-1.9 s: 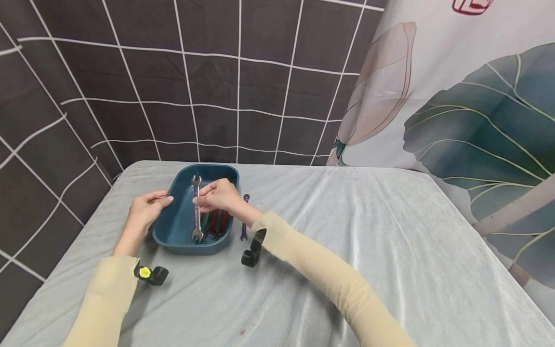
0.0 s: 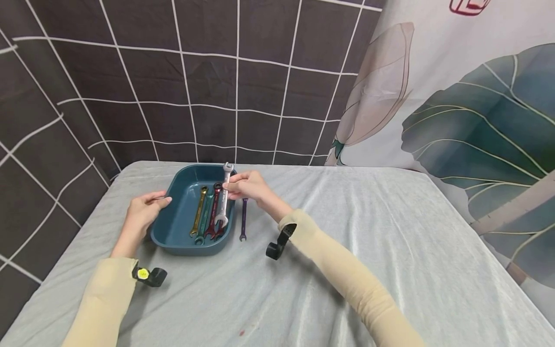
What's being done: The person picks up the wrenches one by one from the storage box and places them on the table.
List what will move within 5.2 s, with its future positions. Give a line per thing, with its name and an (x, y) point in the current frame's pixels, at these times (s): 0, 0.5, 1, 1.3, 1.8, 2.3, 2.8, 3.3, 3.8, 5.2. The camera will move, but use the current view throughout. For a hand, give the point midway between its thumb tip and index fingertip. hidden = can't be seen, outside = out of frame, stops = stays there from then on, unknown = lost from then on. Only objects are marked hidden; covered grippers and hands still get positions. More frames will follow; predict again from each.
silver open-end wrench: (225, 195) (232, 197) (240, 198) (244, 201) (248, 205) (251, 209) (254, 213) (253, 214) stops
right hand: (227, 185) (235, 186) (244, 188) (247, 191) (250, 196) (254, 200) (255, 204) (255, 206) (255, 208) (256, 211)

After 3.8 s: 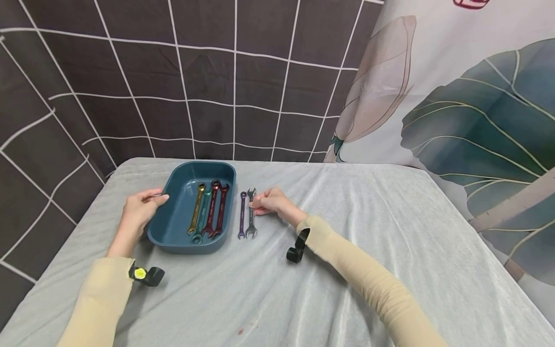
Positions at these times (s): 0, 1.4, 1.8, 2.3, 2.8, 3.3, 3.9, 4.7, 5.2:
right hand: (253, 206) (255, 209) (257, 208) (257, 205) (254, 200) (249, 193) (242, 189) (226, 190) (217, 191)

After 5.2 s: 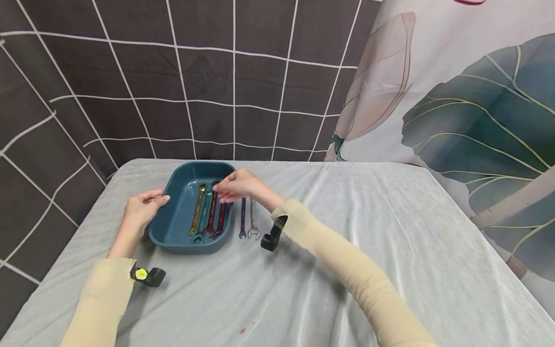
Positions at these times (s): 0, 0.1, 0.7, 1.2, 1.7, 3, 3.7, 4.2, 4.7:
right hand: (217, 191) (215, 191) (205, 193) (198, 199) (196, 203) (199, 204) (197, 205) stops

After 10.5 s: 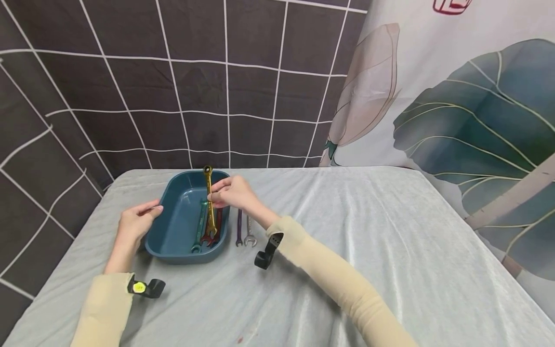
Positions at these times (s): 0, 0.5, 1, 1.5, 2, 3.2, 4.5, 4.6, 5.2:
gold combination wrench: (211, 201) (219, 201) (230, 204) (239, 209) (250, 212) (259, 219) stops
right hand: (211, 196) (220, 196) (231, 199) (241, 204) (252, 207) (260, 215) stops

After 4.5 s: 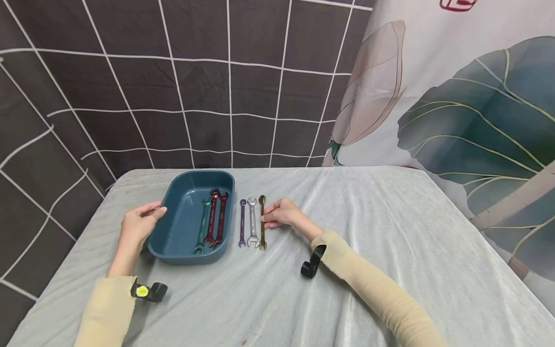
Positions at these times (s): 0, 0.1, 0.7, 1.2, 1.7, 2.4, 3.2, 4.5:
right hand: (265, 218) (265, 218) (266, 219) (267, 218) (270, 215) (263, 215) (250, 211) (233, 204)

